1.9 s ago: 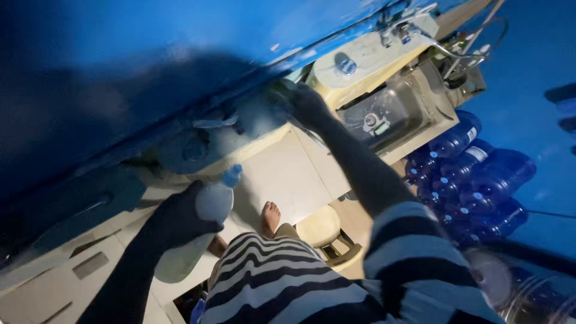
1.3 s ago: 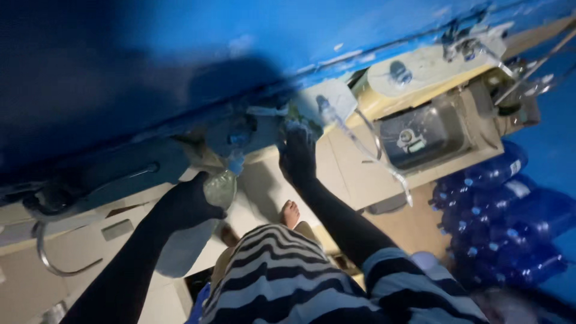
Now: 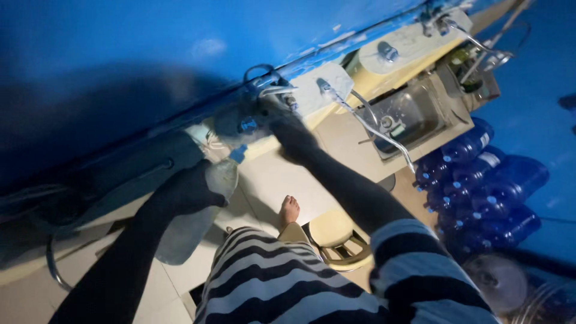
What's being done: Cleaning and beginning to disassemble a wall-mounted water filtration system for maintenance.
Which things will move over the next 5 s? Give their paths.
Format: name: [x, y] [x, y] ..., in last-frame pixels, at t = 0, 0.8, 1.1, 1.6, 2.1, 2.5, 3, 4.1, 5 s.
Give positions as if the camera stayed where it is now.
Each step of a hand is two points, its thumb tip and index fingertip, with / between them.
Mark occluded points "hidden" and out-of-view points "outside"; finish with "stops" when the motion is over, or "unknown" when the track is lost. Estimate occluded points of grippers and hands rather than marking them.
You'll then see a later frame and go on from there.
clear squeeze bottle of yellow soap: [202, 207] [169, 181] [163, 187] [184, 193] [170, 210] [184, 214] [161, 225] [160, 225] [171, 197]
yellow-green scrub sponge: [272, 108] [242, 115] [246, 111] [229, 123] [306, 126] [274, 108] [263, 135] [182, 118] [341, 91]
left hand: [229, 201]/[215, 169] [202, 178]/[194, 138] [200, 184]/[183, 136] [199, 202]/[177, 162] [181, 216]/[161, 185] [198, 227]/[169, 193] [180, 232]/[161, 197] [181, 233]/[148, 201] [185, 214]/[146, 170]
right hand: [271, 144]/[266, 120] [227, 132]/[231, 120] [227, 129]/[230, 109] [228, 144]/[217, 125] [305, 129]/[309, 123] [250, 154]/[264, 119] [260, 156]/[260, 141] [194, 126]/[201, 115] [346, 107]/[348, 101]

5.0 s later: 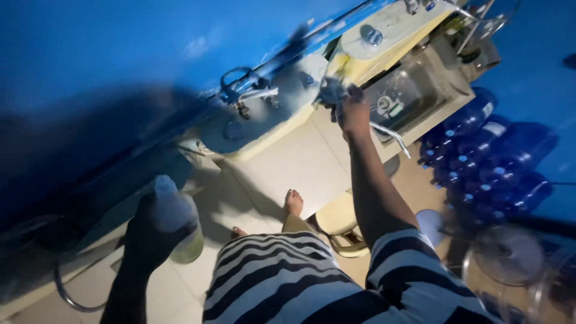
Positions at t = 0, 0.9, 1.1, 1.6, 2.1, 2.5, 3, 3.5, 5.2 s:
clear squeeze bottle of yellow soap: [176, 219] [113, 156] [151, 137] [137, 150] stops
yellow-green scrub sponge: [334, 87] [356, 149] [339, 153] [295, 89] [278, 87] [287, 81] [282, 106] [300, 132] [277, 73]
coiled white hose with brass fitting: [255, 95] [255, 95] [255, 95] [255, 95] [260, 81] [261, 84] [259, 87] [256, 88] [256, 81]
left hand: [193, 232]/[149, 194] [150, 152]/[73, 146] [180, 137]/[120, 128] [115, 160]/[107, 145] [261, 86]/[255, 90] [249, 95]/[253, 85] [265, 86]/[263, 88] [254, 86]/[248, 92] [235, 125]/[208, 107]
right hand: [341, 103]/[342, 96] [372, 141]/[368, 140] [347, 141]/[342, 141] [311, 92]/[299, 81] [282, 89]/[274, 76] [289, 89]/[282, 89] [280, 110]/[281, 106] [300, 124]/[297, 128] [291, 67]/[294, 58]

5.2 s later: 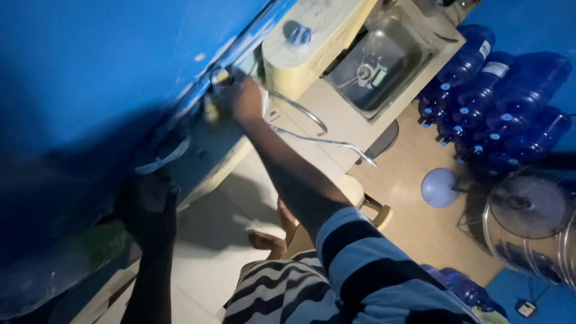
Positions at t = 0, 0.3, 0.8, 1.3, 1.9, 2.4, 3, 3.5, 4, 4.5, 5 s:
yellow-green scrub sponge: [219, 95] [257, 53] [257, 30] [267, 13] [257, 43] [228, 71] [255, 41] [230, 87] [260, 88] [242, 74] [215, 145]
left hand: [169, 187]/[129, 179] [174, 197]/[129, 181] [183, 197]/[132, 180] [185, 201]/[124, 182] [191, 193]/[133, 175] [194, 241]/[165, 225] [188, 248]/[171, 234] [216, 229]/[199, 215] [222, 223]/[209, 210] [202, 204]/[186, 201] [192, 215]/[175, 211]
right hand: [232, 84]/[234, 72] [261, 49]/[265, 42] [267, 29]/[272, 29] [269, 28]/[272, 17] [262, 52]/[260, 57] [234, 70]/[242, 75] [251, 46]/[250, 40] [228, 85]/[229, 83] [261, 86]/[259, 82] [239, 61]/[238, 67] [216, 150]/[216, 143]

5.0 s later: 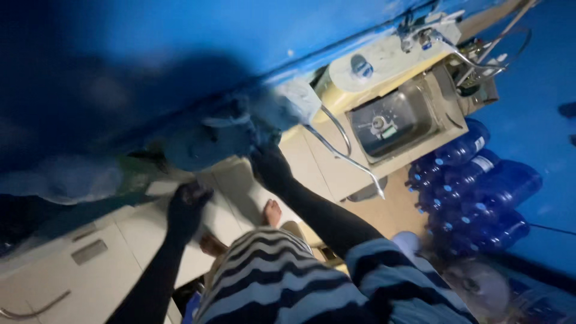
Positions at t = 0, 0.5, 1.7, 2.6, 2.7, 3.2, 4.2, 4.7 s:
clear squeeze bottle of yellow soap: [76, 178] [76, 178] [76, 178] [89, 189] [50, 225] [25, 300] [3, 314] [24, 303]
yellow-green scrub sponge: [261, 137] [227, 157] [163, 123] [166, 128] [93, 156] [96, 163] [173, 124] [196, 114]
left hand: [212, 190]/[196, 180] [187, 231]/[179, 218] [128, 228]/[103, 210] [125, 183]/[95, 181] [101, 229]/[34, 220] [74, 303]/[24, 277] [42, 320]/outside [66, 307]/[18, 273]
right hand: [260, 142]/[263, 136] [214, 172]/[215, 169] [168, 129]/[176, 110] [89, 149]/[88, 144] [102, 152]/[91, 143] [73, 167]/[97, 162] [183, 120]/[184, 129] [192, 116]/[200, 115]

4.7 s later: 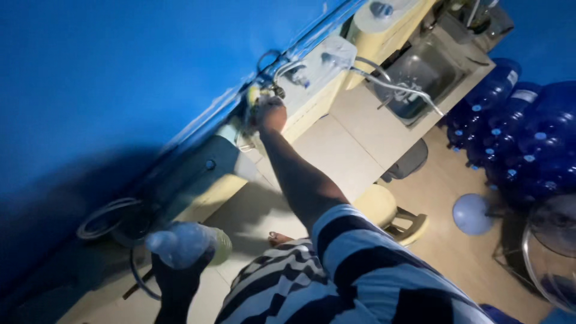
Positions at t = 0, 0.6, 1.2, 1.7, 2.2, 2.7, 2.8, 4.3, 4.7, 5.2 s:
clear squeeze bottle of yellow soap: [187, 246] [202, 230] [188, 269] [177, 290] [174, 289] [170, 292] [170, 290] [177, 271] [190, 260] [197, 273]
yellow-green scrub sponge: [255, 99] [224, 129] [156, 179] [202, 139] [213, 125] [213, 148] [233, 129] [154, 186] [188, 152] [190, 176]
left hand: [213, 250]/[174, 229] [228, 238]/[189, 213] [209, 268]/[165, 256] [197, 285]/[152, 280] [198, 283]/[152, 278] [193, 290]/[147, 283] [193, 289]/[149, 280] [197, 274]/[156, 259] [204, 247]/[176, 231] [210, 254]/[178, 250]
right hand: [252, 101]/[256, 101] [228, 115]/[232, 118] [158, 180]/[165, 183] [209, 144]/[203, 134] [219, 137]/[210, 129] [227, 148]/[227, 148] [240, 142]/[236, 137] [156, 203]/[151, 194] [177, 164]/[184, 170] [193, 190]/[173, 179]

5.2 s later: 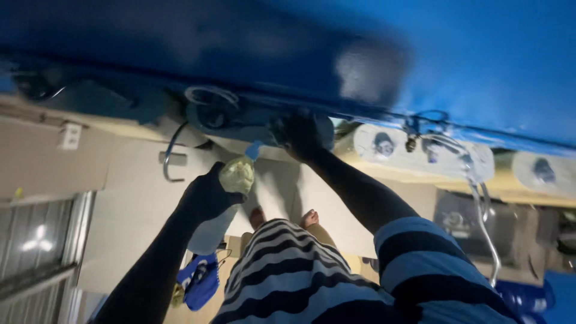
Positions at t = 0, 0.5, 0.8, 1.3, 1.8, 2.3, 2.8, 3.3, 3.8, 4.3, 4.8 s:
clear squeeze bottle of yellow soap: [223, 200] [182, 202] [158, 180] [190, 161] [230, 167] [238, 165] [227, 161] [212, 162] [196, 156] [176, 169] [192, 165]
yellow-green scrub sponge: [286, 127] [223, 140] [209, 153] [262, 143] [319, 133] [323, 127] [320, 131] [304, 133] [297, 130] [308, 132] [274, 114]
bent chrome swivel spout: [248, 128] [248, 128] [219, 120] [289, 175] [324, 223] stops
left hand: [248, 199]/[228, 169] [200, 210]/[174, 175] [167, 198]/[158, 159] [189, 185]/[201, 144] [249, 177]/[251, 142] [251, 172]/[252, 140] [243, 165]/[246, 135] [233, 167]/[228, 136] [204, 176]/[201, 129] [182, 189]/[191, 148] [197, 183]/[202, 141]
right hand: [277, 138]/[273, 116] [226, 142]/[219, 137] [204, 158]/[210, 146] [323, 221]/[323, 223] [300, 153]/[302, 148] [293, 146]/[304, 123] [311, 137]/[318, 136] [289, 155]/[282, 148] [285, 143]/[286, 129] [303, 131]/[304, 128] [278, 120]/[276, 110]

